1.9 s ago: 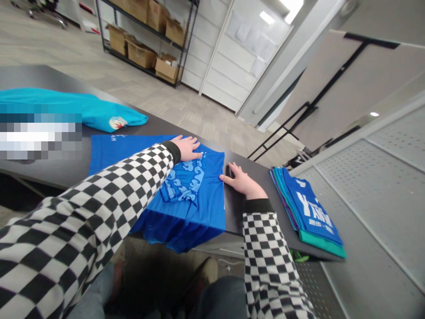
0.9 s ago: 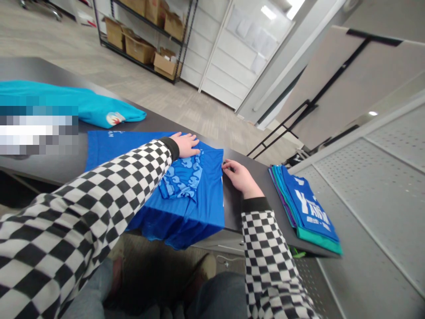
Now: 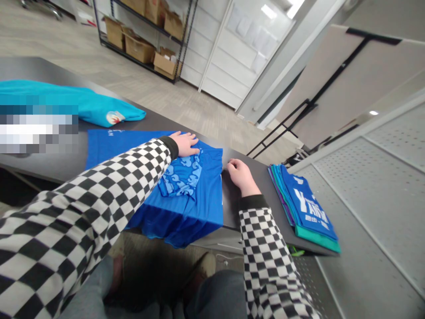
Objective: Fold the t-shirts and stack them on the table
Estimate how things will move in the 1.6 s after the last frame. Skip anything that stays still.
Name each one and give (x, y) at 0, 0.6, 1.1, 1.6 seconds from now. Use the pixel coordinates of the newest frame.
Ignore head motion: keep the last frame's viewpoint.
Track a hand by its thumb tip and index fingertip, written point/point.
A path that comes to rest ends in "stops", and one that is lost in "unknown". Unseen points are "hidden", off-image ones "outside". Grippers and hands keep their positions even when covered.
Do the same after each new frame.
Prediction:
right hand: (228, 164)/(227, 168) (220, 164)/(223, 169) (221, 159)/(217, 156) (220, 160)/(219, 155)

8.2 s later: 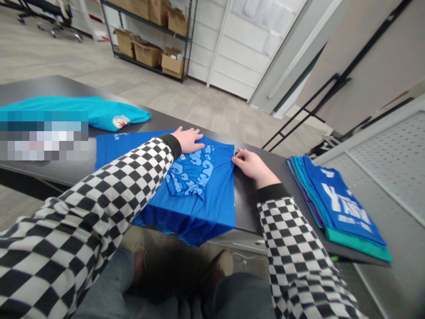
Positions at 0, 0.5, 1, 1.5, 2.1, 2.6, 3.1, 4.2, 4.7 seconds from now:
royal blue t-shirt with patterned sleeve: (185, 187) (186, 187) (187, 187) (187, 187) (187, 186) (187, 187) (183, 183) (175, 182) (175, 181)
left hand: (205, 145)/(204, 136) (205, 144)/(205, 137) (209, 150)/(208, 138) (209, 151)/(209, 138) (208, 147)/(209, 138) (206, 145)/(209, 139) (212, 188)/(219, 175) (184, 226)/(174, 241) (178, 226)/(171, 238)
right hand: (232, 159)/(234, 162) (236, 149)/(234, 148) (235, 149)/(235, 152) (233, 145)/(232, 148) (230, 149)/(228, 144) (217, 160)/(214, 150) (215, 160)/(213, 150) (214, 160)/(215, 147) (215, 161)/(216, 147)

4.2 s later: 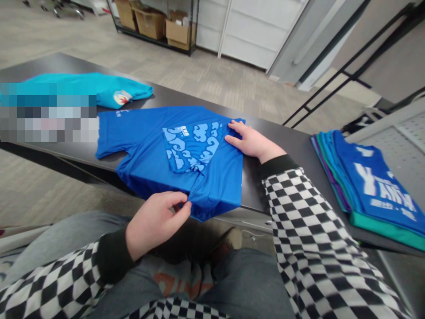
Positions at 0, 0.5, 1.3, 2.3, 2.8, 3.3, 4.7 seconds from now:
royal blue t-shirt with patterned sleeve: (183, 161) (182, 161) (182, 162) (202, 167) (205, 165) (206, 166) (224, 170)
left hand: (190, 203)/(181, 216) (185, 202)/(178, 213) (181, 233)/(179, 231) (146, 158)/(152, 156) (147, 117)/(131, 122) (163, 101)/(161, 104) (211, 113)/(211, 114)
right hand: (223, 138)/(225, 124) (224, 139)/(225, 124) (226, 134)/(226, 120) (242, 130)/(240, 120) (252, 129)/(250, 117) (264, 129)/(262, 122) (256, 151)/(265, 152)

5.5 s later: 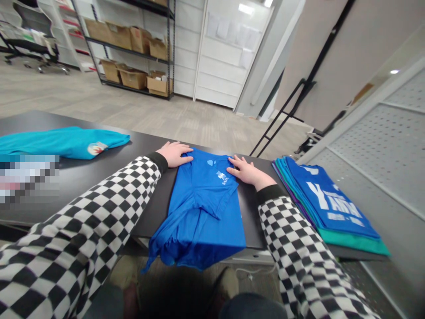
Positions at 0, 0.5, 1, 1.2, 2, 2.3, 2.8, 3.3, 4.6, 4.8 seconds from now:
left hand: (193, 159)/(194, 150) (194, 158)/(194, 150) (194, 158)/(194, 150) (194, 158)/(194, 150) (194, 158)/(194, 150) (192, 156)/(192, 148) (184, 152)/(184, 148) (192, 157)/(190, 149) (192, 153)/(193, 154) (192, 154)/(193, 154)
right hand: (226, 169)/(227, 159) (228, 164)/(232, 168) unknown

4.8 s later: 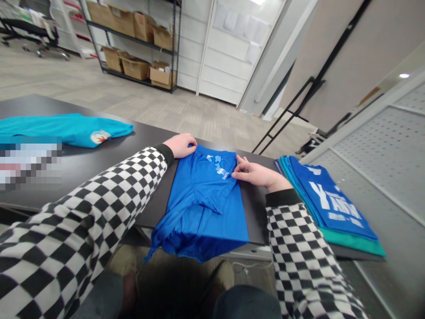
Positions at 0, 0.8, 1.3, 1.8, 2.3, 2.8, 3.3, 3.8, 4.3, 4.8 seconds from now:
left hand: (196, 148)/(196, 149) (195, 147)/(196, 149) (192, 146)/(195, 148) (209, 165)/(213, 165) (209, 165)/(213, 164) (208, 165)/(214, 164) (209, 165)/(213, 163) (212, 171)/(218, 161) (207, 162)/(211, 150) (196, 155)/(199, 148)
right hand: (231, 177)/(234, 178) (237, 180)/(241, 181) (234, 173)/(238, 175) (234, 177)/(238, 178) (237, 178)/(242, 178) (235, 178)/(240, 178) (235, 178)/(241, 178) (230, 172)/(227, 162) (231, 173)/(230, 161) (232, 170)/(232, 160)

